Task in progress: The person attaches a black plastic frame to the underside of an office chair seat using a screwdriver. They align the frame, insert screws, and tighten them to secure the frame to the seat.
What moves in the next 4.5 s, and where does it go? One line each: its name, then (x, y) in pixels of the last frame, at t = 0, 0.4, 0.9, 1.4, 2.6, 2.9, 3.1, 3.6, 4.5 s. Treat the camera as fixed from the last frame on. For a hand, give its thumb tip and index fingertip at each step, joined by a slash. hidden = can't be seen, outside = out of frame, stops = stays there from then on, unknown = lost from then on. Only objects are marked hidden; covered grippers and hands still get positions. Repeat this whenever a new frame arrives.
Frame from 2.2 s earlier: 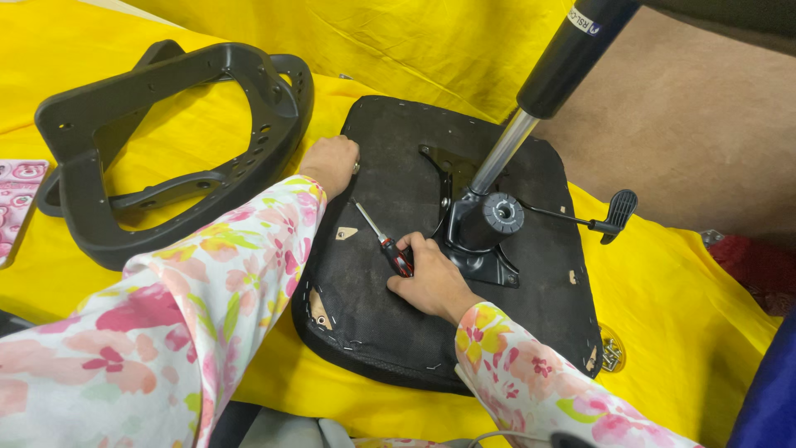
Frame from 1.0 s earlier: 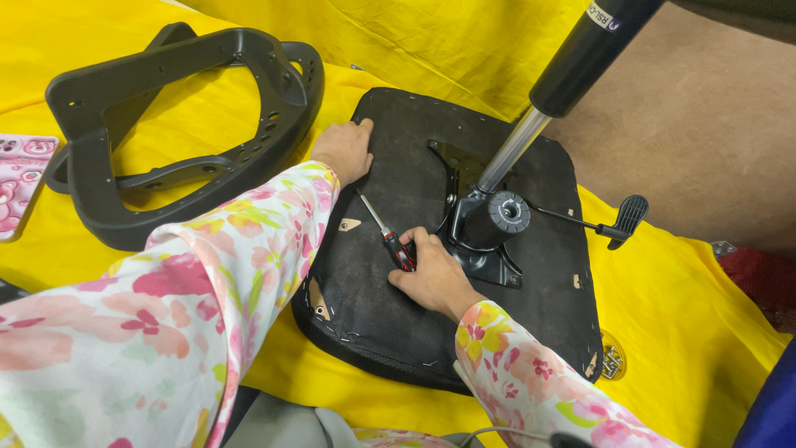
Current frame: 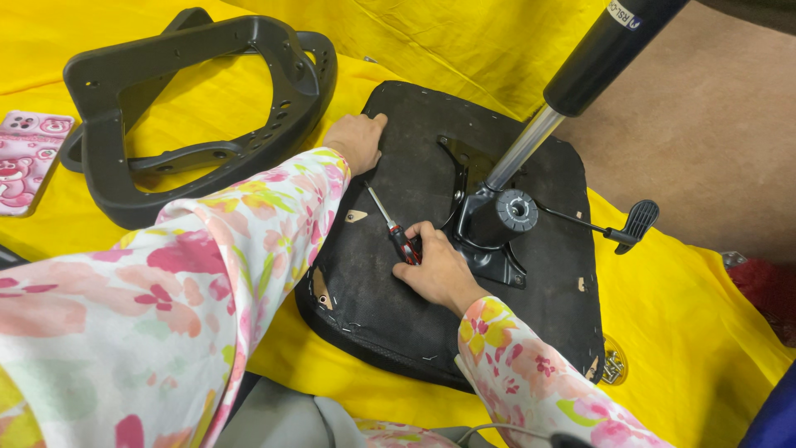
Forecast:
left hand: (375, 153)/(371, 132) (363, 144)/(364, 140) (373, 154)/(362, 142) (365, 157)/(373, 147) (367, 151)/(367, 149) (372, 155)/(362, 143) stops

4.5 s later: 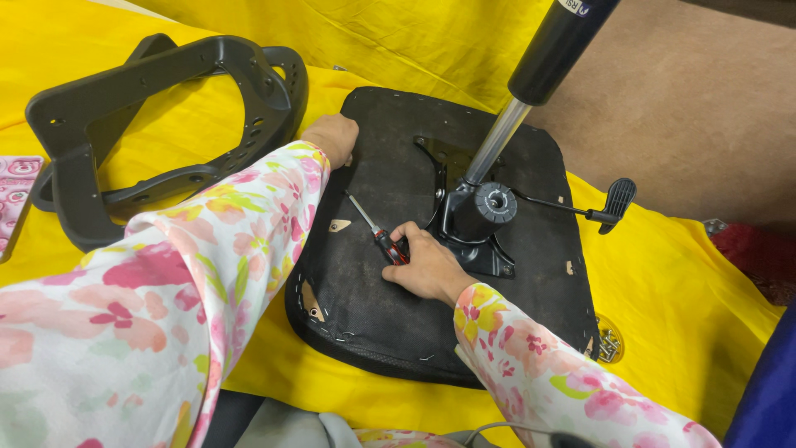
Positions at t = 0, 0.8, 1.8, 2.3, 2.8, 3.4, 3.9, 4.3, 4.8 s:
red and black screwdriver: (378, 233) (379, 231) (379, 231) (380, 229) (406, 268) (456, 271) (460, 263) (458, 270) (542, 299)
small metal screw: hidden hidden hidden (360, 169) (350, 171) (379, 214) (406, 253) (429, 286) (506, 303)
left hand: (346, 160)/(342, 146) (346, 162)/(344, 140) (350, 143)/(348, 144) (354, 166)/(342, 162) (346, 165)/(353, 185) (425, 259)/(414, 266) (426, 264)/(414, 270) (424, 262)/(414, 262) (442, 243)/(403, 218)
right hand: (387, 275)/(398, 240) (386, 272)/(397, 236) (386, 271)/(398, 235) (389, 266)/(400, 240) (417, 302)/(425, 294) (429, 286)/(426, 279) (436, 271)/(431, 275) (431, 289)/(428, 278) (508, 309)/(509, 300)

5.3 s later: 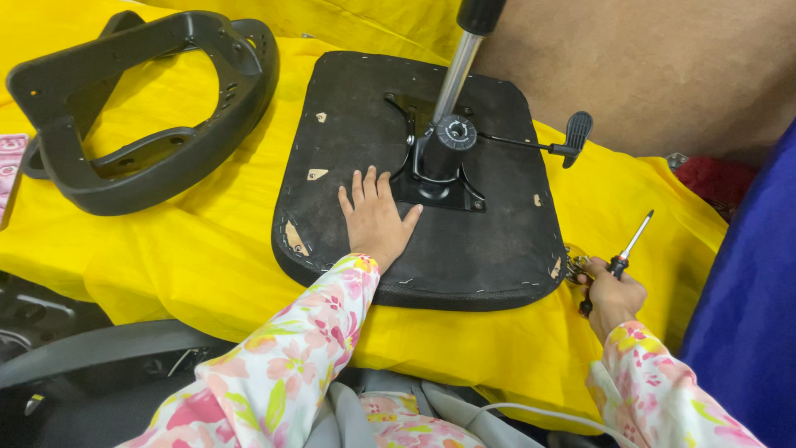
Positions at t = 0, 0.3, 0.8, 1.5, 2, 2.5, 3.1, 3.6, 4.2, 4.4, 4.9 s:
red and black screwdriver: (621, 259) (619, 264) (618, 262) (446, 212) (444, 209) (447, 210) (442, 212) (404, 140) (355, 123) (347, 123) (342, 117)
black plastic armrest frame: (139, 109) (139, 109) (139, 109) (139, 109) (137, 99) (155, 103) (302, 147) stops
left hand: (417, 209)/(382, 173) (401, 204)/(383, 178) (396, 202)/(379, 178) (297, 150)/(283, 125) (216, 147)/(191, 126) (237, 172)/(183, 180) (370, 208)/(335, 215) (374, 194)/(350, 190) (374, 194)/(354, 192) (374, 194)/(354, 199) (374, 192)/(351, 204)
right hand: (589, 266)/(589, 266) (588, 269)/(590, 268) (588, 268)/(589, 266) (434, 238)/(432, 235) (433, 235)/(431, 233) (436, 233)/(433, 232) (426, 230)/(434, 237) (407, 144)/(416, 120) (345, 103)/(356, 73) (331, 102)/(337, 66) (319, 94)/(339, 83)

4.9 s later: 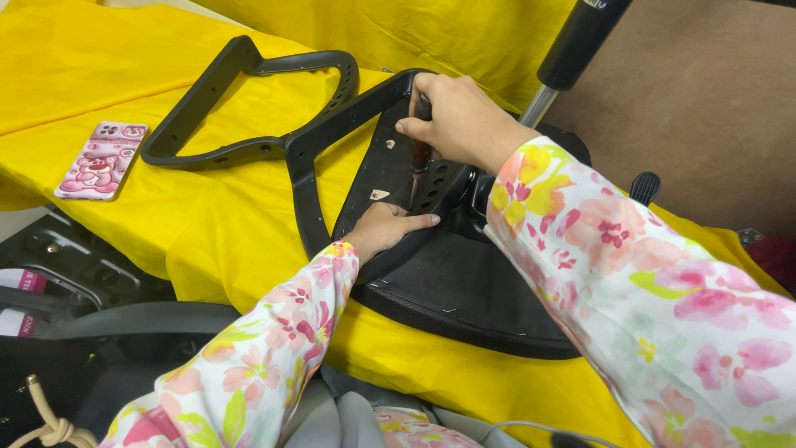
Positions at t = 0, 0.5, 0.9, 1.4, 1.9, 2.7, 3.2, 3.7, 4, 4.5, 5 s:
red and black screwdriver: (420, 152) (420, 152) (417, 154) (422, 152) (420, 150) (423, 154) (418, 160) (418, 156) (413, 162) (464, 119) (449, 121)
left hand: (433, 222)/(408, 229) (434, 221)/(408, 229) (435, 221)/(409, 229) (423, 204)/(403, 190) (420, 198)/(417, 192) (422, 202)/(404, 199) (419, 195)/(413, 193) (425, 200)/(404, 198) (422, 210)/(409, 206) (456, 202)/(421, 184) (456, 207)/(427, 172)
right hand: (403, 129)/(422, 121) (395, 130)/(425, 113) (405, 154)/(398, 136) (408, 143)/(417, 130) (408, 151)/(411, 140) (416, 151)/(414, 139) (383, 153)/(395, 121) (420, 169)/(408, 153) (404, 165)/(401, 142) (459, 108)/(465, 95) (447, 109)/(453, 98)

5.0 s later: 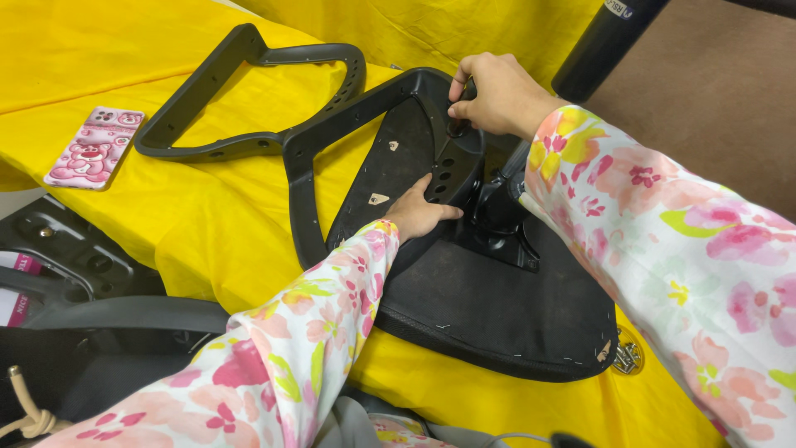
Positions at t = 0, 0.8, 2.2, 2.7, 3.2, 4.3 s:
red and black screwdriver: (456, 124) (458, 116) (440, 114) (452, 112) (454, 118) (424, 168)
left hand: (458, 214)/(430, 175) (459, 214)/(426, 177) (455, 212)/(427, 179) (455, 213)/(426, 180) (460, 209)/(425, 187) (429, 241)/(398, 223)
right hand: (455, 111)/(462, 100) (448, 95)/(466, 84) (411, 77)/(441, 74) (444, 94)/(447, 88) (447, 111)/(448, 91) (429, 168)/(421, 154)

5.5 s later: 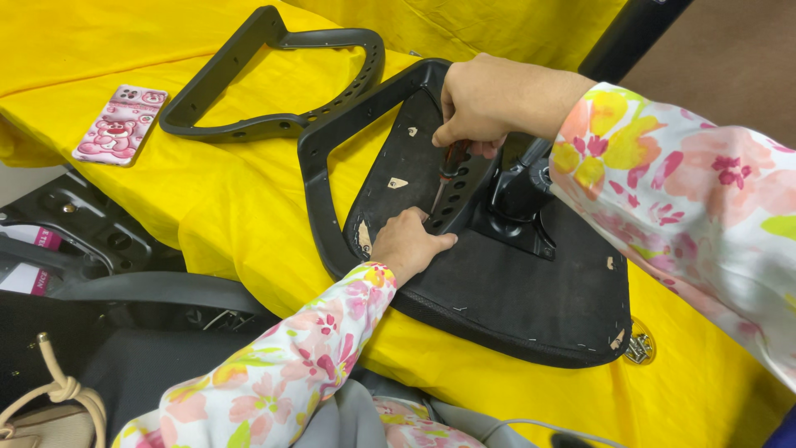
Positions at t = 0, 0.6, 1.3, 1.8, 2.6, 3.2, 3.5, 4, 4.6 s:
red and black screwdriver: (451, 162) (448, 163) (440, 159) (438, 155) (444, 157) (437, 154) (437, 155) (447, 147) (424, 174)
left hand: (453, 239)/(421, 220) (430, 218)/(435, 195) (437, 204)/(432, 198) (442, 205)/(426, 200) (437, 206)/(438, 195) (441, 198)/(429, 194) (445, 202)/(423, 200) (335, 228)/(297, 207) (358, 214)/(334, 216)
right hand: (439, 141)/(467, 144) (442, 147)/(460, 142) (400, 147)/(422, 124) (443, 160)/(428, 149) (430, 149)/(438, 136) (411, 145)/(410, 101) (426, 155)/(422, 139) (442, 130)/(451, 112) (433, 135)/(450, 130)

